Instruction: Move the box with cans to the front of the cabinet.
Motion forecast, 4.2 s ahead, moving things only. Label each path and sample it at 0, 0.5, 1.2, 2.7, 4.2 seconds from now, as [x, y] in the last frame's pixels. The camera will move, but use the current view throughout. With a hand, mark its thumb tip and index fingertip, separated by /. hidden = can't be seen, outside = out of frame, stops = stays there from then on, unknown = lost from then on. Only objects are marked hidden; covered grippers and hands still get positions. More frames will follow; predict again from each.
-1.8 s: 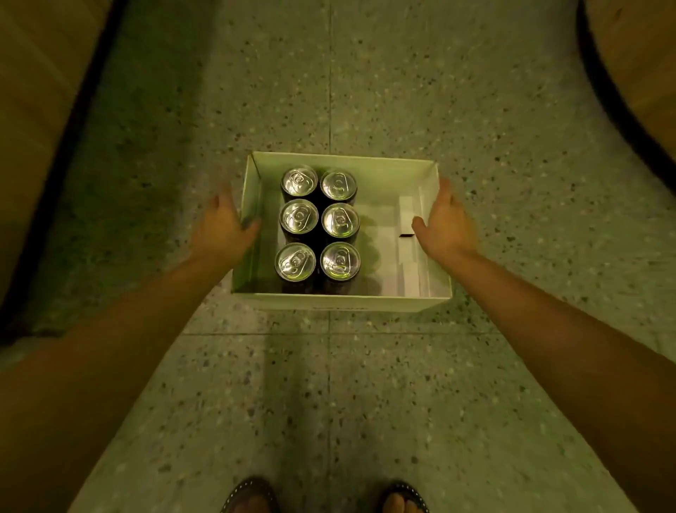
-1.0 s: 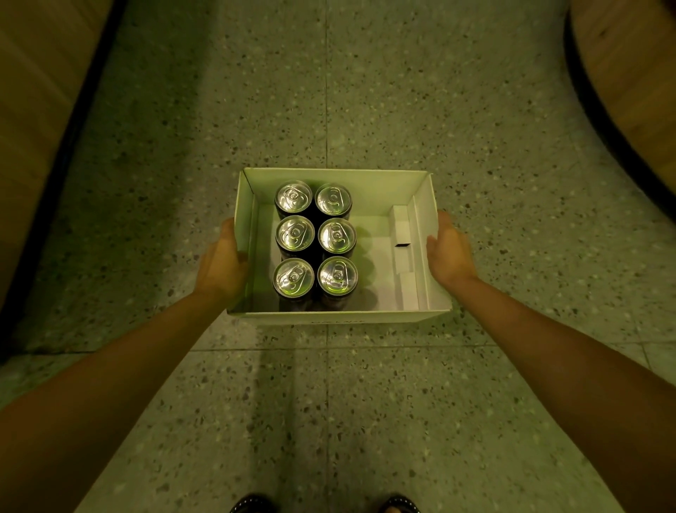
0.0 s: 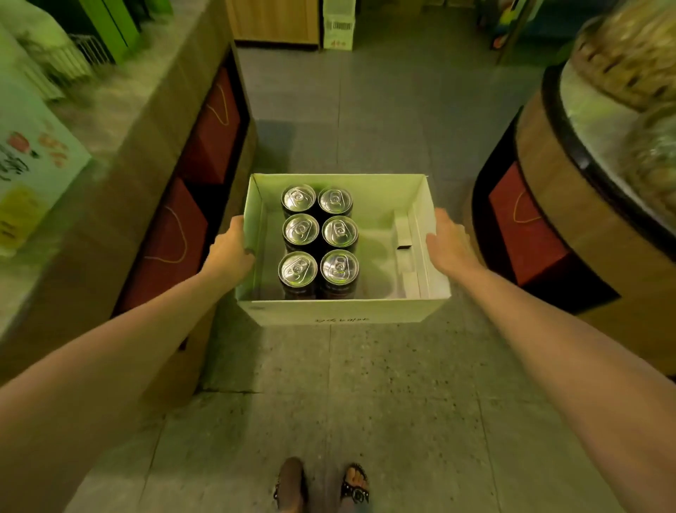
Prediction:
white cardboard box: [341, 251] [351, 185] [370, 127] outside outside
black Pepsi can: [300, 203] [294, 112] [316, 55] outside outside
black Pepsi can: [335, 205] [343, 117] [361, 57] outside outside
black Pepsi can: [301, 235] [297, 154] [319, 88] outside outside
black Pepsi can: [339, 236] [349, 157] [366, 94] outside outside
black Pepsi can: [299, 275] [294, 204] [318, 128] outside outside
black Pepsi can: [339, 274] [350, 203] [370, 129] outside outside
left hand: [244, 251]/[244, 222] [223, 172]/[222, 145] [255, 101]/[254, 82] outside outside
right hand: [438, 233]/[430, 216] [487, 149]/[475, 133] [493, 86]/[481, 80] outside outside

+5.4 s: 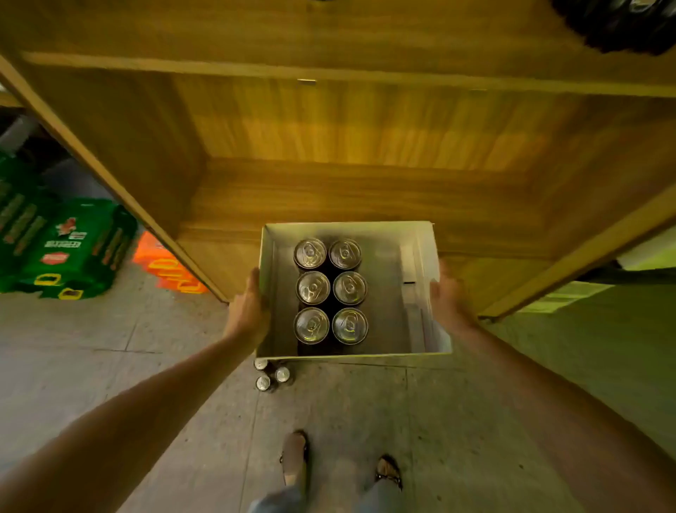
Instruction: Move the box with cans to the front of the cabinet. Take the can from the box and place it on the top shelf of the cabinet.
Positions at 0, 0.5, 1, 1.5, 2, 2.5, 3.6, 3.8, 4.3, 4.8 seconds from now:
white cardboard box: [353, 291] [343, 334] [342, 358] [342, 363] stops
black Pepsi can: [311, 256] [314, 306] [324, 338] [326, 345] [326, 346] [326, 346] [327, 343] [326, 334] [319, 281] [260, 30]
black Pepsi can: [344, 256] [340, 309] [342, 340] [341, 346] [342, 347] [342, 347] [345, 343] [348, 335] [354, 276] [351, 35]
black Pepsi can: [313, 289] [313, 329] [322, 356] [325, 362] stops
black Pepsi can: [350, 289] [338, 334] [340, 358] [341, 363] stops
black Pepsi can: [313, 327] [310, 360] [321, 377] stops
black Pepsi can: [350, 327] [337, 363] [340, 379] stops
left hand: [263, 297]/[254, 264] [285, 334]/[281, 313] [299, 357]/[298, 343] [305, 364]/[304, 354] [307, 363]/[305, 353] [319, 351]/[323, 333] [334, 349]/[329, 335] [333, 337]/[329, 322] [334, 274]/[321, 250] outside
right hand: [433, 277]/[441, 254] [406, 335]/[412, 318] [387, 357]/[393, 344] [380, 361]/[385, 348] [377, 362]/[383, 351] [347, 357]/[348, 339] [337, 349]/[342, 335] [341, 335]/[348, 323] [342, 263]/[356, 246] outside

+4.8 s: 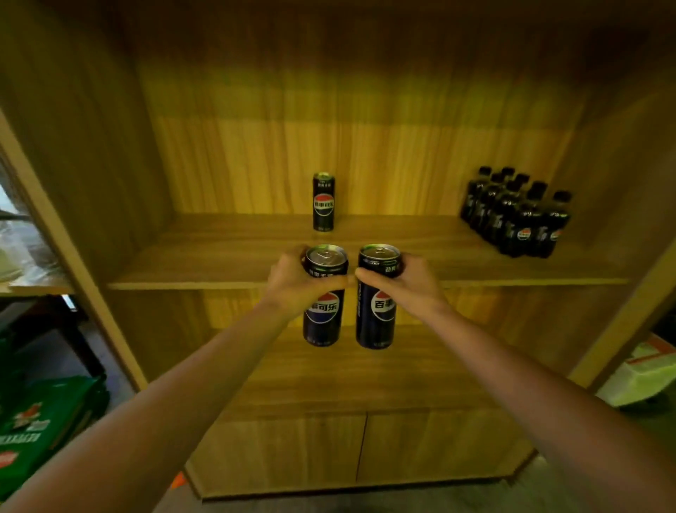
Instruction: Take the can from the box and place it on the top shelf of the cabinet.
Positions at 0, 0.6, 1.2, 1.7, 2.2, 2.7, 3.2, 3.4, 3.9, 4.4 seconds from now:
black Pepsi can: [324, 296] [321, 230] [322, 228] [322, 226] [322, 225] [325, 215] stops
black Pepsi can: [377, 296] [369, 225] [351, 225] [350, 225] [349, 222] [349, 214] stops
left hand: [354, 279]/[330, 254] [341, 216]/[315, 207] [339, 218]/[318, 209] [342, 233]/[321, 212] [329, 245]/[309, 233] [331, 235]/[309, 225] [332, 243]/[307, 230] [334, 256]/[312, 242] [331, 340]/[327, 312] outside/[326, 471]
right hand: [355, 273]/[367, 262] [351, 210]/[361, 202] [335, 215]/[347, 207] [339, 218]/[357, 207] [335, 246]/[350, 236] [335, 237]/[353, 228] [343, 245]/[367, 231] [348, 254]/[370, 238] [352, 332]/[357, 309] outside/[368, 477]

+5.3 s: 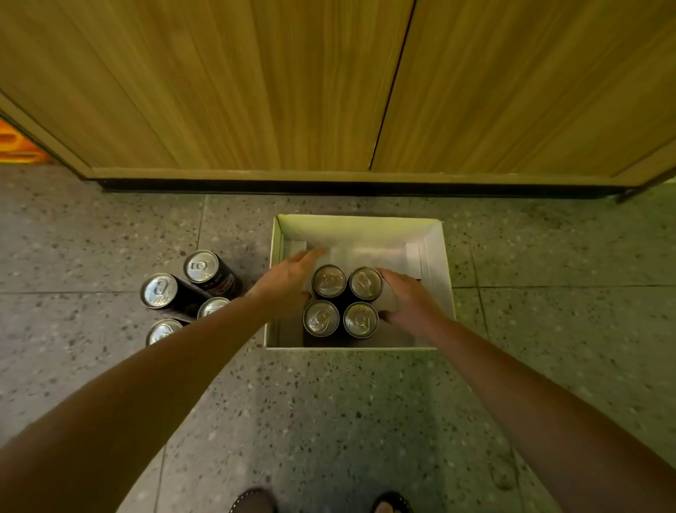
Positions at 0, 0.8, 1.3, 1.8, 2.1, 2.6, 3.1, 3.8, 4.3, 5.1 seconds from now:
black Pepsi can: [330, 283] [329, 281] [326, 265] hidden hidden hidden hidden hidden hidden hidden
black Pepsi can: [364, 286] [362, 281] [370, 269] hidden hidden hidden hidden hidden hidden hidden
left hand: [312, 295]/[324, 246] [333, 296]/[332, 261] [341, 271]/[335, 239] unknown
right hand: [374, 316]/[373, 269] [353, 294]/[363, 259] [360, 271]/[368, 243] unknown

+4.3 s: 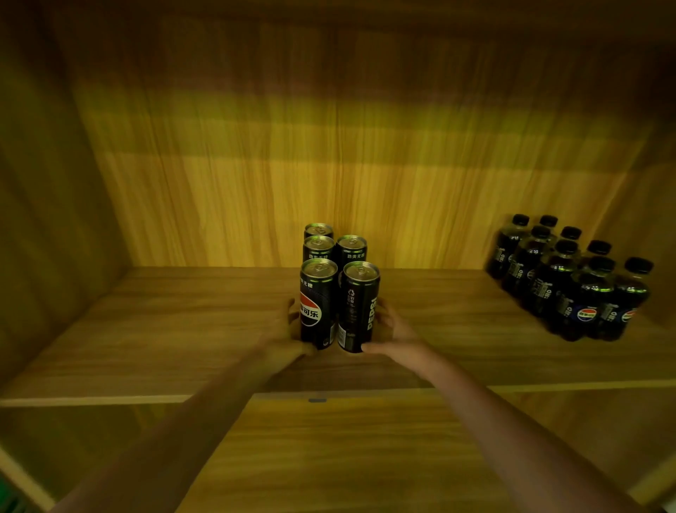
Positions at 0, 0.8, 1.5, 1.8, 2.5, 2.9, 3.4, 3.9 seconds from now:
black Pepsi can: [357, 307] [356, 303] [358, 302] [357, 302] [357, 296] stops
left hand: [315, 355]/[296, 299] [330, 344]/[309, 319] [329, 342]/[308, 317] [329, 341]/[308, 315] [331, 329]/[300, 304] [331, 330]/[298, 295] [311, 349]/[273, 305] [305, 447]/[262, 381]
right hand: [358, 350]/[375, 298] [331, 337]/[366, 316] [331, 340]/[356, 324] [329, 336]/[366, 316] [338, 326]/[370, 299] [337, 327]/[370, 298] [361, 356]/[390, 316] [371, 434]/[398, 374]

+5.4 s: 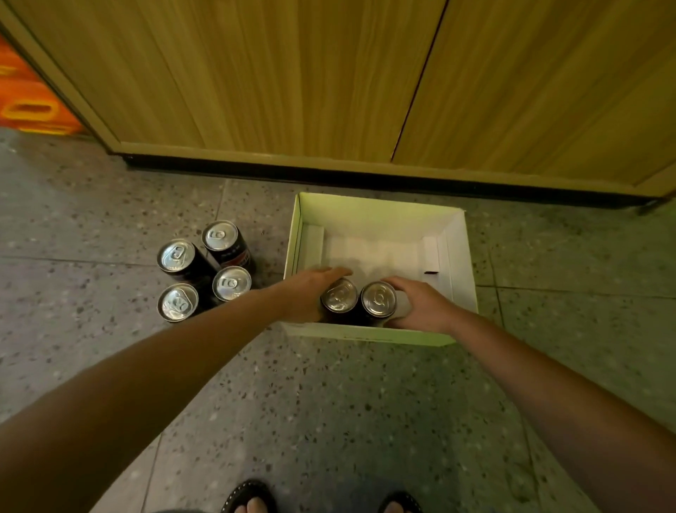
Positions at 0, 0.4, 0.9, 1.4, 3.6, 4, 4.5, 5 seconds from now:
black Pepsi can: [339, 299] [344, 294] [348, 269] hidden hidden hidden hidden hidden
black Pepsi can: [376, 303] [380, 296] [388, 266] hidden hidden hidden hidden hidden
left hand: [332, 316]/[351, 267] [346, 324]/[347, 274] [359, 283]/[353, 241] unknown
right hand: [378, 327]/[374, 284] [373, 321]/[373, 281] [377, 268]/[386, 244] unknown

